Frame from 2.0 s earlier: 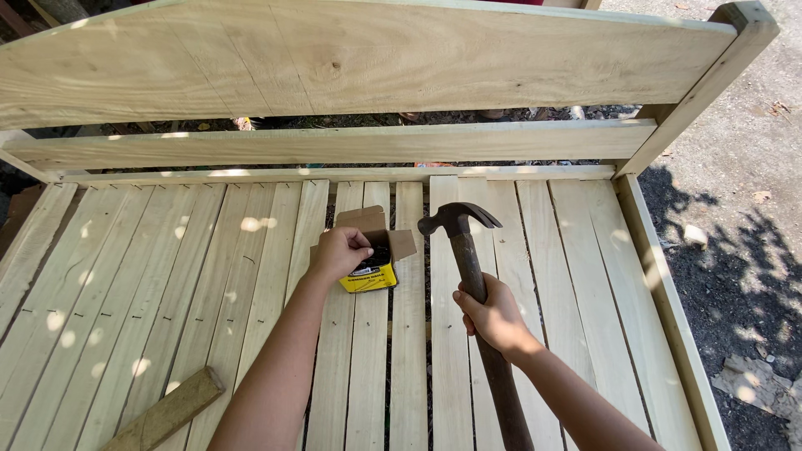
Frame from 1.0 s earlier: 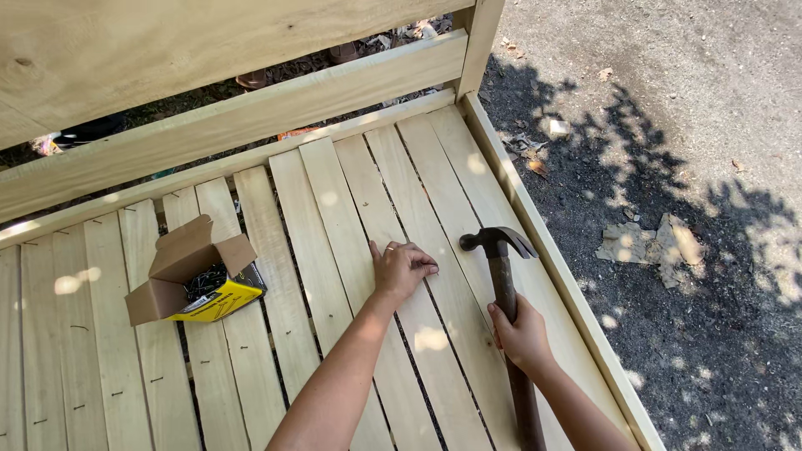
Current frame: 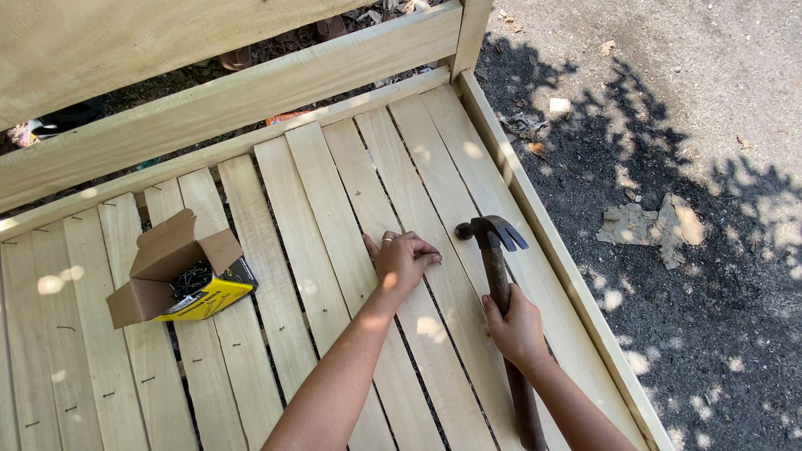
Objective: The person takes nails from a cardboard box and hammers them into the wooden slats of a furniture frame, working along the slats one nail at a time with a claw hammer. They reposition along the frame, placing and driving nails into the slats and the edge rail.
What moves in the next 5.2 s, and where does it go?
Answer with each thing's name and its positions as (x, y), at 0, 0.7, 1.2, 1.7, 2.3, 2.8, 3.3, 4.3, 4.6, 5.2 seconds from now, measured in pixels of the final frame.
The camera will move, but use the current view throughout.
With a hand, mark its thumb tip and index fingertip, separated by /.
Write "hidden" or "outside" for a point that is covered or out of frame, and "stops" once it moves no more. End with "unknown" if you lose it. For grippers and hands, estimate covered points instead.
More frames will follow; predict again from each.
claw hammer: (501, 296) (501, 297) (501, 297) (501, 297) (501, 298) (500, 296) (505, 312) (506, 318) (515, 308) (380, 243)
left hand: (438, 258)/(435, 257) (435, 260)/(431, 258) (440, 260)/(433, 256) (439, 261)/(434, 259) (438, 259)/(438, 261) (443, 265)/(441, 264) (443, 264)/(441, 262) (401, 257)/(418, 227) (402, 257)/(418, 226) (295, 245)/(298, 232)
right hand: (482, 298)/(496, 305) (481, 298)/(495, 305) (481, 298)/(496, 306) (480, 299)/(495, 307) (481, 298)/(495, 304) (481, 298)/(495, 303) (486, 312)/(500, 327) (491, 321)/(508, 327) (496, 312)/(511, 317) (361, 245)/(380, 262)

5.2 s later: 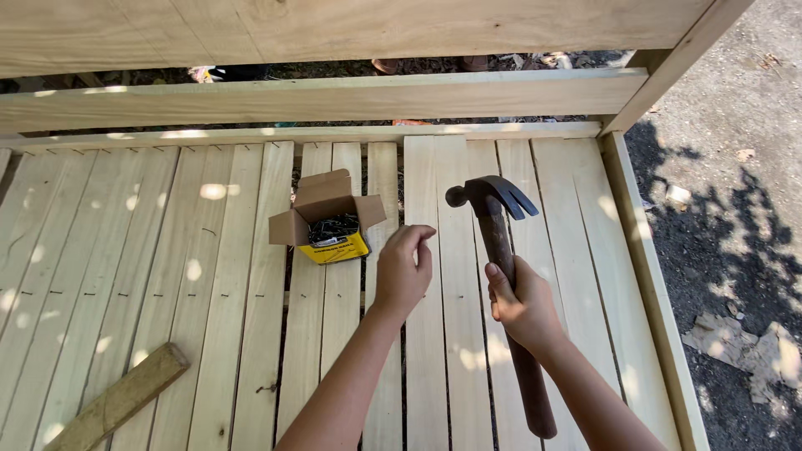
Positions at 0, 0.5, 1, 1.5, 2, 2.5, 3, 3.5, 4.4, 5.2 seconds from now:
claw hammer: (504, 269) (418, 259) (492, 269) (603, 328) (600, 354) (599, 356) (600, 356) (602, 356) stops
small metal nail: hidden hidden (375, 224) (557, 301) (551, 293) (559, 303) (560, 304) (559, 306) (562, 311) (566, 317)
left hand: (422, 244)/(429, 234) (325, 218)/(329, 215) (381, 221)/(377, 213) (557, 298)/(553, 282) (557, 300)/(553, 289) (562, 310)/(557, 299) (560, 306)/(559, 297) (560, 310)/(557, 297) (563, 312)/(570, 290) (566, 317)/(570, 293)
right hand: (487, 265)/(495, 286) (401, 255)/(412, 276) (476, 263)/(481, 284) (571, 321)/(585, 324) (582, 346)/(596, 357) (582, 349)/(598, 359) (584, 348)/(600, 359) (585, 350)/(601, 360) stops

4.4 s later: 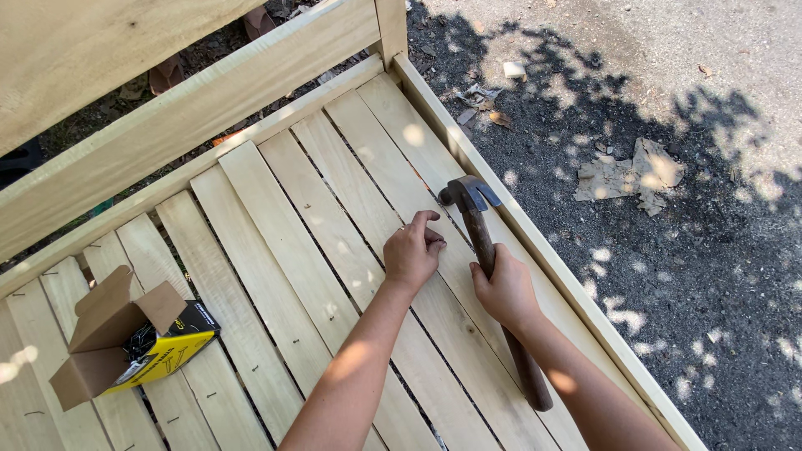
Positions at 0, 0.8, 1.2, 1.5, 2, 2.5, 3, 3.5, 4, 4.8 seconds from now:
claw hammer: (487, 261) (489, 260) (507, 304) (516, 296) (530, 292) (518, 277) (404, 236) (272, 282) (302, 278) (318, 281)
left hand: (441, 243)/(435, 219) (446, 244)/(436, 222) (443, 241)/(436, 216) (449, 240)/(436, 214) (419, 252)/(429, 226) (412, 248)/(429, 222) (341, 256)/(340, 236) (160, 299)/(164, 290) (158, 301)/(169, 281) (168, 296)/(163, 301)
right hand: (473, 266)/(490, 266) (471, 262)/(491, 266) (491, 305)/(511, 315) (500, 301)/(516, 309) (512, 296)/(528, 302) (501, 281)/(515, 292) (387, 237)/(405, 259) (253, 289)/(286, 301) (282, 281)/(308, 296) (294, 284)/(311, 296)

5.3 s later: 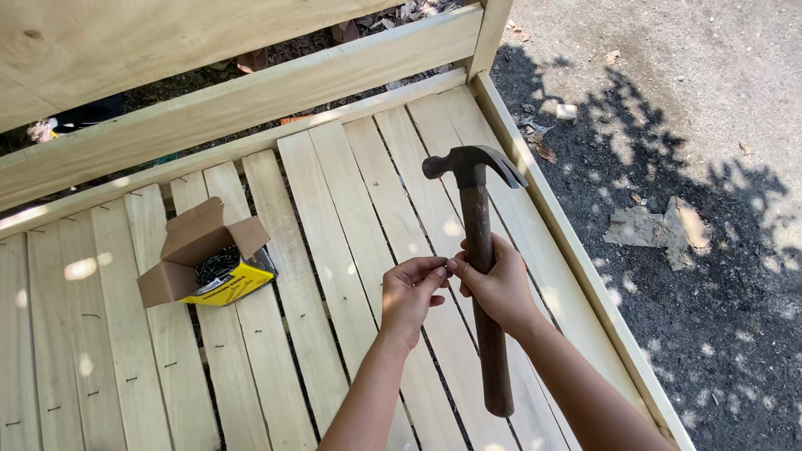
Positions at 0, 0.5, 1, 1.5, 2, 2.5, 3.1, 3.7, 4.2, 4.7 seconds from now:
claw hammer: (481, 251) (565, 271) (577, 280) (574, 285) (571, 285) (571, 284) (571, 282) (580, 281) (592, 313) (573, 310)
small metal nail: (449, 266) (515, 271) (523, 230) (530, 236) (528, 237) (526, 238) (534, 235) (529, 236) stops
left hand: (442, 269)/(447, 264) (506, 276)/(513, 277) (510, 239)/(517, 232) (515, 241)/(513, 243) (512, 238)/(512, 241) (511, 238)/(511, 239) (515, 238)/(518, 240) stops
right hand: (453, 262)/(462, 248) (540, 273)/(549, 279) (563, 265)/(567, 283) (557, 270)/(562, 287) (555, 271)/(561, 287) (555, 270)/(560, 286) (556, 268)/(561, 283) (565, 266)/(568, 282) (571, 306)/(584, 318) (557, 302)/(572, 315)

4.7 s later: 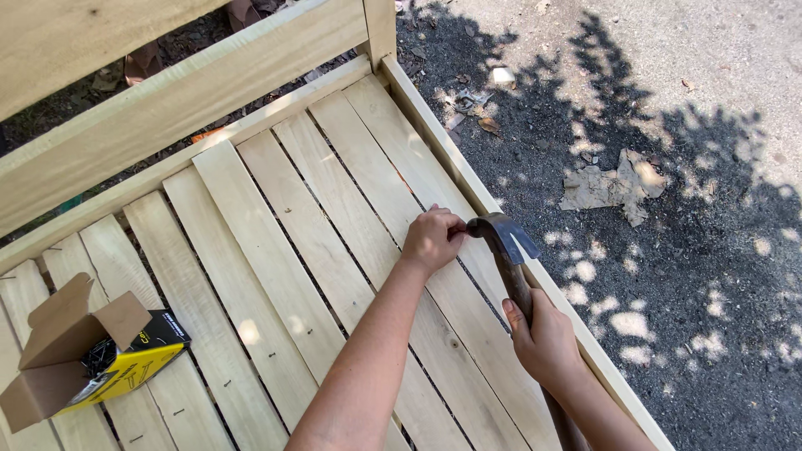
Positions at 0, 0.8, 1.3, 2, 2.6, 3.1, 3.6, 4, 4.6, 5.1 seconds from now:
claw hammer: (523, 303) (521, 274) (483, 245) (230, 249) (190, 249) (206, 287) (186, 266) (192, 276) (9, 327) (197, 275)
yellow cardboard box of nails: (93, 353) (93, 353) (93, 353) (93, 353) (93, 353) (121, 304) (104, 316) (109, 318) outside outside
small metal nail: (462, 229) (426, 229) stops
left hand: (462, 231)/(462, 229) (388, 278)/(397, 254) (335, 312)/(339, 286) (65, 322)/(90, 302) (111, 316)/(123, 304) (175, 308)/(184, 311) (204, 327)/(209, 325) (195, 324)/(200, 322) outside (135, 262)/(136, 259)
right hand: (505, 298)/(523, 308) (507, 271)/(520, 287) (465, 242)/(477, 261) (202, 257)/(234, 267) (160, 254)/(199, 269) (183, 283)/(210, 304) (154, 280)/(189, 278) (180, 297)/(194, 283) outside/(10, 324) (170, 286)/(197, 291)

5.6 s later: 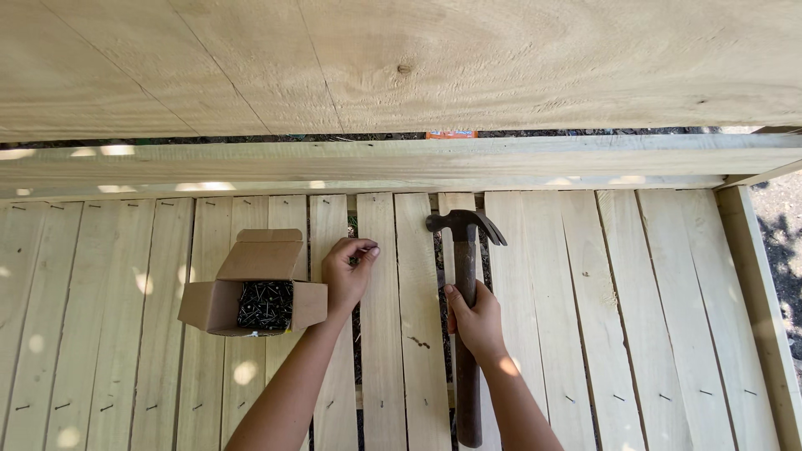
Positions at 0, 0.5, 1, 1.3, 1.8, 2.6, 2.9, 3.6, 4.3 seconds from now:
claw hammer: (466, 294) (467, 297) (468, 295) (466, 297) (466, 301) (466, 298) (464, 285) (455, 270) (453, 262)
small bunch of metal nails: (419, 342) (424, 344) (396, 247) hidden hidden hidden hidden hidden hidden
small metal nail: (371, 249) (384, 247) (397, 245) (405, 200) (403, 202) (408, 205) (412, 205) (412, 205) (410, 197)
left hand: (374, 246)/(371, 244) (426, 326)/(425, 329) (400, 247)/(397, 245) (410, 203)/(405, 203) (404, 204)/(402, 207) (408, 208)/(406, 209) (413, 208)/(410, 208) (414, 208)/(407, 200) (408, 237)/(410, 219)
right hand: (446, 286)/(452, 301) (449, 288)/(453, 300) (449, 285)/(454, 300) (449, 286)/(454, 301) (448, 294)/(452, 307) (447, 294)/(451, 308) (452, 280)/(454, 300) (442, 263)/(455, 276) (439, 257)/(453, 267)

